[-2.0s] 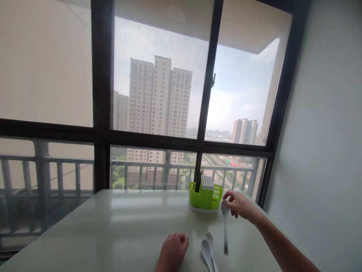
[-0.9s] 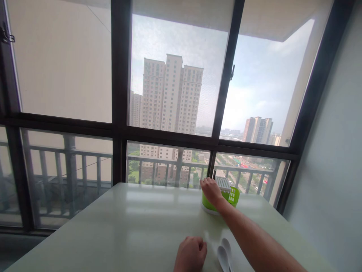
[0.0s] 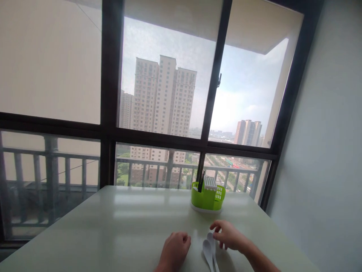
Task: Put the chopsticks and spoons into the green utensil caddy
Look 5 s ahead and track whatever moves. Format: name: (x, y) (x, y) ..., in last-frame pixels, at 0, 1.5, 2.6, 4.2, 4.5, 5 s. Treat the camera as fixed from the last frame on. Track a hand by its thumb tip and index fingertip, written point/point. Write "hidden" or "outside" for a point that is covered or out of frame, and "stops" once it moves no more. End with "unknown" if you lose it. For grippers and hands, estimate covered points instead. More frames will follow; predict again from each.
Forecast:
right hand: (216, 236)/(211, 231) (196, 181)/(193, 179) (215, 236)/(209, 232) (193, 180)/(193, 178) (191, 181)/(193, 183) (208, 209)/(211, 220)

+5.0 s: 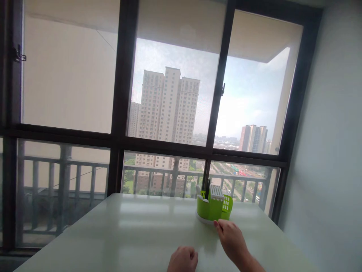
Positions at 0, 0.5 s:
right hand: (216, 221)/(220, 234) (242, 246)/(235, 244)

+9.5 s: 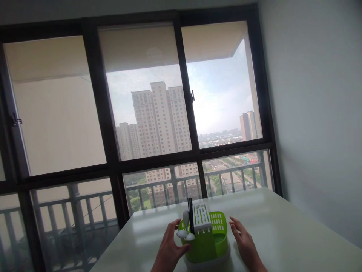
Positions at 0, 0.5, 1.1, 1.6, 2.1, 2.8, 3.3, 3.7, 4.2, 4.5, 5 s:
bunch of black chopsticks: (191, 215) (191, 215) (188, 210) (162, 202) (154, 224) (138, 271) (155, 268) (171, 252) stops
left hand: (188, 241)/(179, 219) (194, 206)/(195, 209) (186, 196)/(187, 199) (154, 187)/(159, 187) unknown
right hand: (232, 225)/(229, 218) (229, 226)/(225, 221) (229, 226)/(226, 226) stops

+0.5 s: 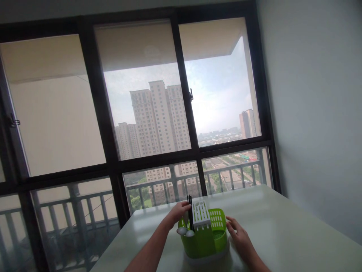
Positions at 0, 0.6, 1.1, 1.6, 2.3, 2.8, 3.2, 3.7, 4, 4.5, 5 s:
bunch of black chopsticks: (191, 213) (187, 208) (161, 200) (154, 222) (139, 268) (155, 264) (169, 248) stops
left hand: (194, 204)/(194, 207) (185, 194)/(187, 197) (153, 186)/(158, 186) unknown

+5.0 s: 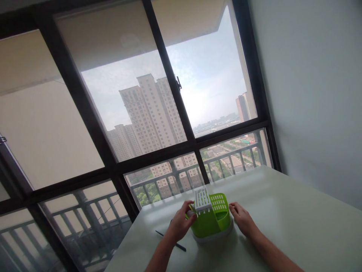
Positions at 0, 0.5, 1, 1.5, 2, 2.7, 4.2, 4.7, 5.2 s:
green utensil caddy: (210, 217) (210, 217) (210, 217) (210, 217) (210, 217) (210, 217) (151, 205) (149, 206) (147, 206)
white soup spoon: hidden hidden hidden (178, 201) (164, 224) (142, 263) stops
white soup spoon: hidden hidden hidden (179, 201) (165, 219) (141, 249) stops
white soup spoon: hidden hidden hidden (176, 198) (166, 215) (149, 242) stops
left hand: (196, 214)/(195, 205) (185, 198)/(185, 200) (194, 203)/(193, 200) (169, 193)/(171, 195) unknown
right hand: (230, 206)/(229, 208) (230, 205)/(229, 208) (230, 206)/(229, 209) (231, 206)/(229, 209) (230, 207)/(229, 210) (230, 207)/(229, 209) (233, 207)/(232, 209) (232, 206)/(231, 209) (232, 210)/(232, 217)

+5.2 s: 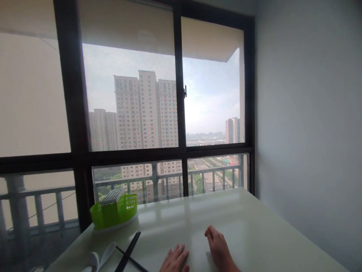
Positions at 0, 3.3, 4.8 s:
green utensil caddy: (114, 212) (114, 212) (140, 206)
left hand: (189, 268)/(190, 254) (78, 235)/(64, 227) (134, 199)/(125, 197)
right hand: (208, 230)/(207, 238) (249, 216)/(252, 226) (213, 229)/(209, 220)

